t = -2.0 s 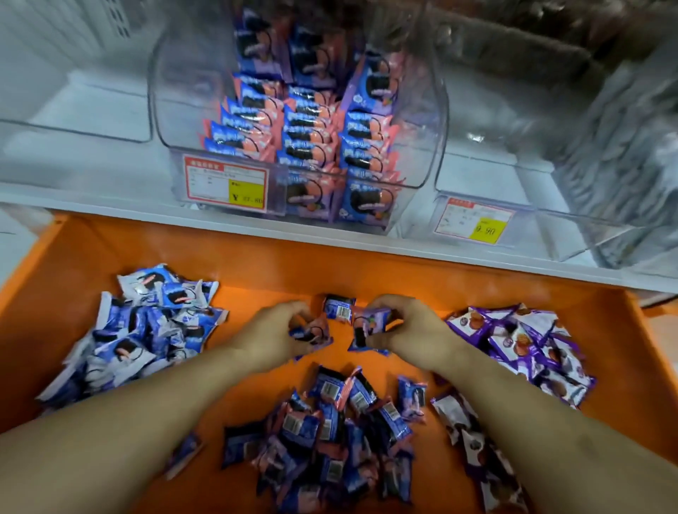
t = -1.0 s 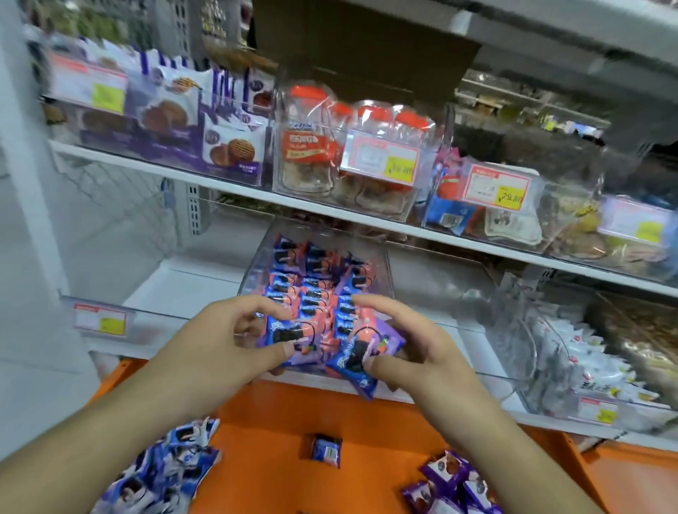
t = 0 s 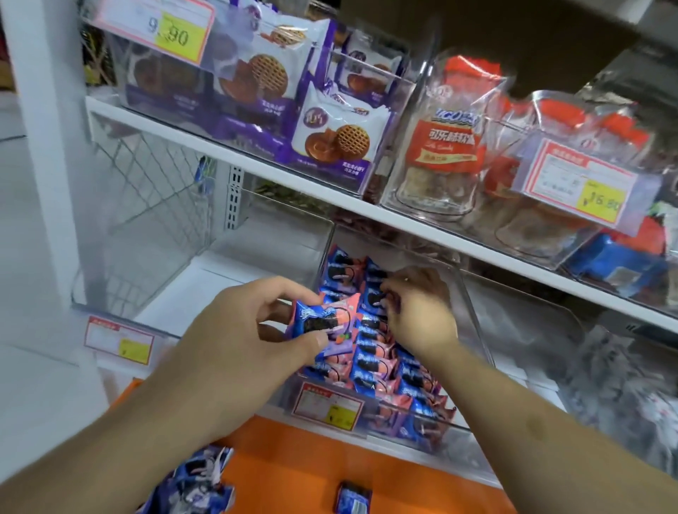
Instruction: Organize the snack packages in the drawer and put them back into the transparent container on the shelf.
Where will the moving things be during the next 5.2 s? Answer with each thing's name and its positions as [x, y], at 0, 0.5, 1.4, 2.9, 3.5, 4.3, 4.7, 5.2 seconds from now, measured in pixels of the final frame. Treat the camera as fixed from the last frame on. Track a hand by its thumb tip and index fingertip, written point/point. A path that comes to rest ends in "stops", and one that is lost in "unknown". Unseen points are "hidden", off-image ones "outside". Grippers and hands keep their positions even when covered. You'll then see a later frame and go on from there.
blue and pink cookie packet: [324, 321] [333, 324] [338, 289] hidden [341, 292] stops
blue and pink cookie packet: [353, 500] [353, 500] [353, 500] outside outside [471, 411] [423, 321] [424, 323]
blue and pink cookie packet: hidden hidden hidden outside [371, 477] [334, 362] [335, 360] [345, 354]
left hand: [323, 335]/[321, 305] [330, 339]/[327, 315] [323, 342]/[319, 269] outside outside/[432, 511] [376, 397]/[381, 360] [370, 382]/[377, 337] [378, 369]/[363, 331]
right hand: [393, 305]/[388, 292] [354, 349]/[344, 318] [342, 297]/[350, 279] outside/[375, 512] outside [486, 441]/[495, 406] [439, 331]/[429, 313] [442, 335]/[423, 311]

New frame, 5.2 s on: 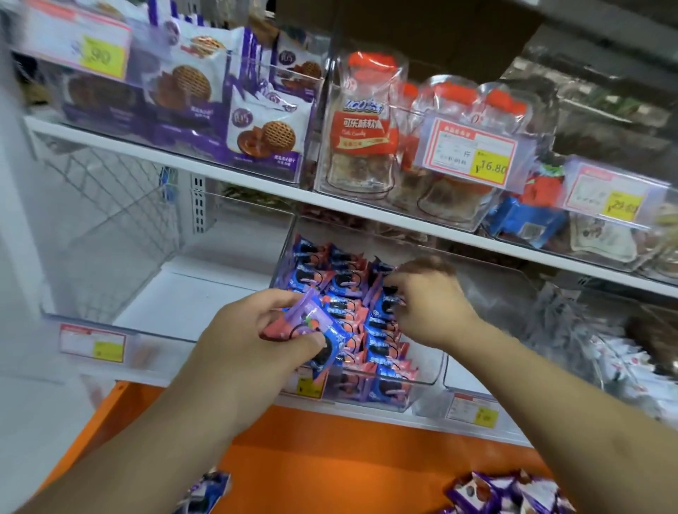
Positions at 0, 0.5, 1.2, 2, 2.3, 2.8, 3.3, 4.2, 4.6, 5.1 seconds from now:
blue and pink cookie packet: [309, 332] [314, 340] [338, 321] [351, 291] stops
blue and pink cookie packet: outside outside outside outside outside outside outside [464, 444] [449, 430] [423, 444]
blue and pink cookie packet: hidden hidden hidden hidden outside outside outside [430, 467] [414, 412] [317, 362]
left hand: [326, 335]/[311, 303] [328, 339]/[319, 306] [311, 335]/[298, 293] [307, 337]/[294, 272] [362, 483]/[362, 434] outside outside/[323, 510] [389, 441]/[397, 434] [393, 391]/[386, 376] [312, 365]/[311, 332]
right hand: [399, 305]/[382, 285] [334, 360]/[318, 311] [344, 331]/[345, 309] [356, 314]/[354, 280] [393, 475]/[379, 449] outside outside/[397, 501] [468, 452]/[460, 419] [451, 442]/[455, 406] [432, 463]/[436, 428]

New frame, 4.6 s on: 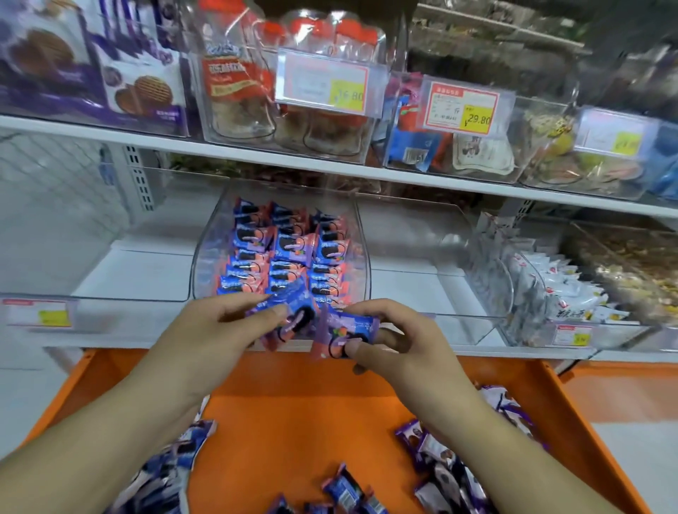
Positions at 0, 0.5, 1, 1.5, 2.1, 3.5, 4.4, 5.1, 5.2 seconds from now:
blue and pink cookie packet: [345, 333] [320, 349] [251, 230] [237, 240] hidden [243, 238] hidden hidden hidden
blue and pink cookie packet: [286, 312] [199, 282] [120, 250] [138, 249] [199, 250] [245, 248] stops
blue and pink cookie packet: [344, 490] [344, 490] hidden hidden hidden [340, 489] [327, 409] [304, 341] [305, 339]
blue and pink cookie packet: hidden hidden hidden hidden hidden [285, 513] [281, 420] [270, 316] [274, 310]
left hand: [289, 306]/[289, 298] [212, 293]/[215, 269] [141, 267]/[143, 242] [159, 271]/[160, 250] [184, 270]/[175, 231] [291, 509]/[298, 481] [281, 421]/[271, 412] [278, 323]/[277, 313] [283, 341]/[265, 304]
right hand: [349, 343]/[351, 314] [332, 360]/[339, 335] [259, 249]/[258, 235] [256, 246]/[247, 238] [230, 257]/[227, 237] [354, 485]/[334, 461] [318, 425]/[330, 386] [305, 363]/[282, 332] [306, 360]/[294, 316]

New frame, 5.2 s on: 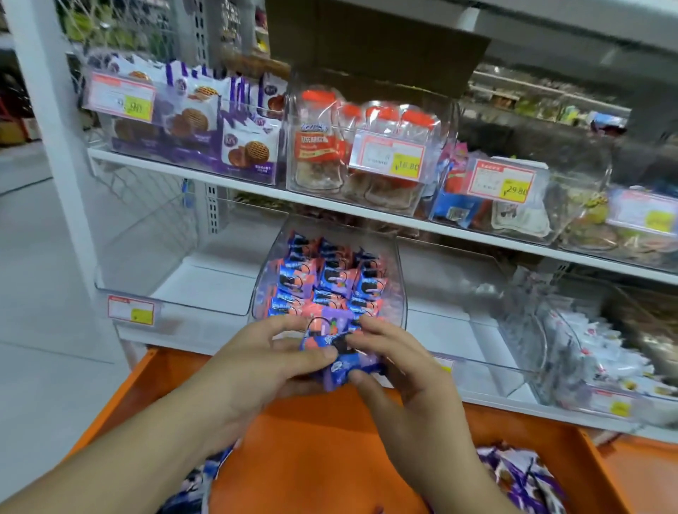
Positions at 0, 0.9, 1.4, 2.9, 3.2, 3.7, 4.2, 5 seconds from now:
blue and pink cookie packet: [352, 360] [336, 280] [331, 280] hidden [334, 283] stops
blue and pink cookie packet: [322, 334] [272, 312] [286, 311] [371, 292] stops
blue and pink cookie packet: outside outside outside outside outside outside [374, 472] [398, 352]
blue and pink cookie packet: hidden hidden hidden hidden hidden hidden [335, 465] [348, 329]
blue and pink cookie packet: outside outside outside outside outside outside [339, 478] [339, 478]
left hand: [335, 359]/[319, 326] [265, 310]/[267, 290] [278, 305]/[272, 295] [373, 300]/[375, 279] [360, 414]/[363, 392] outside [332, 473]/[333, 451] [342, 328]/[340, 338]
right hand: [350, 380]/[347, 339] [338, 291]/[338, 269] [337, 291]/[341, 277] [397, 316]/[398, 283] [381, 397]/[372, 385] outside/[366, 512] [375, 480]/[370, 455] [407, 354]/[389, 343]

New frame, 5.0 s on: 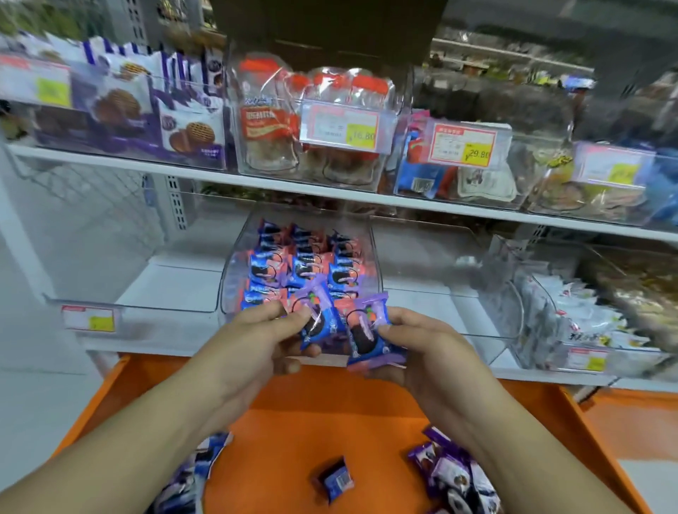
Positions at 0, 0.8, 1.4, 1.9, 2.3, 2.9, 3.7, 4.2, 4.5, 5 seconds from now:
blue and pink cookie packet: [368, 332] [348, 318] [340, 289] [343, 285] hidden hidden [349, 276] stops
blue and pink cookie packet: [316, 314] [287, 304] [283, 300] [288, 306] [289, 305] [312, 280] [311, 274] stops
blue and pink cookie packet: [336, 479] [336, 479] [336, 479] [336, 479] [336, 479] [336, 479] [336, 479] [332, 479] [338, 475] [328, 424]
blue and pink cookie packet: outside outside outside outside outside outside outside outside outside [285, 429]
left hand: [310, 314]/[310, 324] [290, 305]/[292, 294] [285, 292]/[284, 284] [284, 301]/[270, 286] [282, 297]/[276, 278] [237, 294]/[231, 246] [285, 355]/[294, 340] outside outside [293, 423]/[285, 404]
right hand: [378, 333]/[361, 324] [350, 324]/[353, 297] [343, 286]/[346, 276] [355, 293]/[349, 277] [295, 281]/[276, 256] [309, 276]/[307, 267] [298, 316]/[294, 310] [346, 506]/[323, 461] [339, 484]/[335, 462] [314, 400]/[304, 412]

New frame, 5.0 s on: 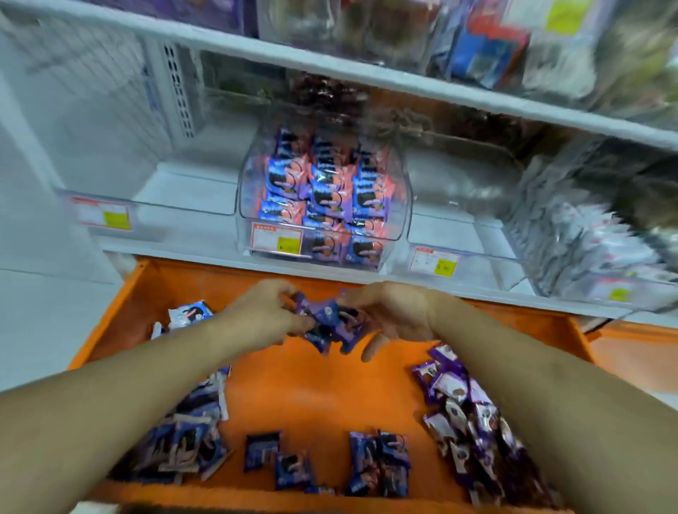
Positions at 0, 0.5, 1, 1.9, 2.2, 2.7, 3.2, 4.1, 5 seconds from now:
blue and pink cookie packet: [351, 326] [373, 231] [345, 220] [281, 167] [283, 181] [283, 175] [284, 169] stops
blue and pink cookie packet: [317, 319] [292, 208] [278, 178] [181, 142] [195, 150] [270, 150] [271, 183] hidden [292, 190]
blue and pink cookie packet: [262, 450] hidden hidden hidden hidden hidden hidden [277, 432] [358, 278]
blue and pink cookie packet: [393, 447] hidden hidden hidden hidden hidden hidden [393, 435] [385, 290]
left hand: [314, 325]/[306, 308] [309, 243]/[297, 200] [289, 211]/[281, 185] [212, 165]/[195, 153] [211, 175]/[203, 161] [245, 173]/[233, 128] [254, 198]/[250, 140] [279, 448]/[302, 414] [357, 272]/[347, 264]
right hand: [337, 304]/[325, 316] [384, 240]/[384, 201] [355, 222]/[357, 192] [283, 172]/[287, 163] [289, 184]/[284, 173] [294, 168]/[294, 148] [282, 198]/[285, 179] [400, 439]/[378, 413] [381, 300]/[392, 290]

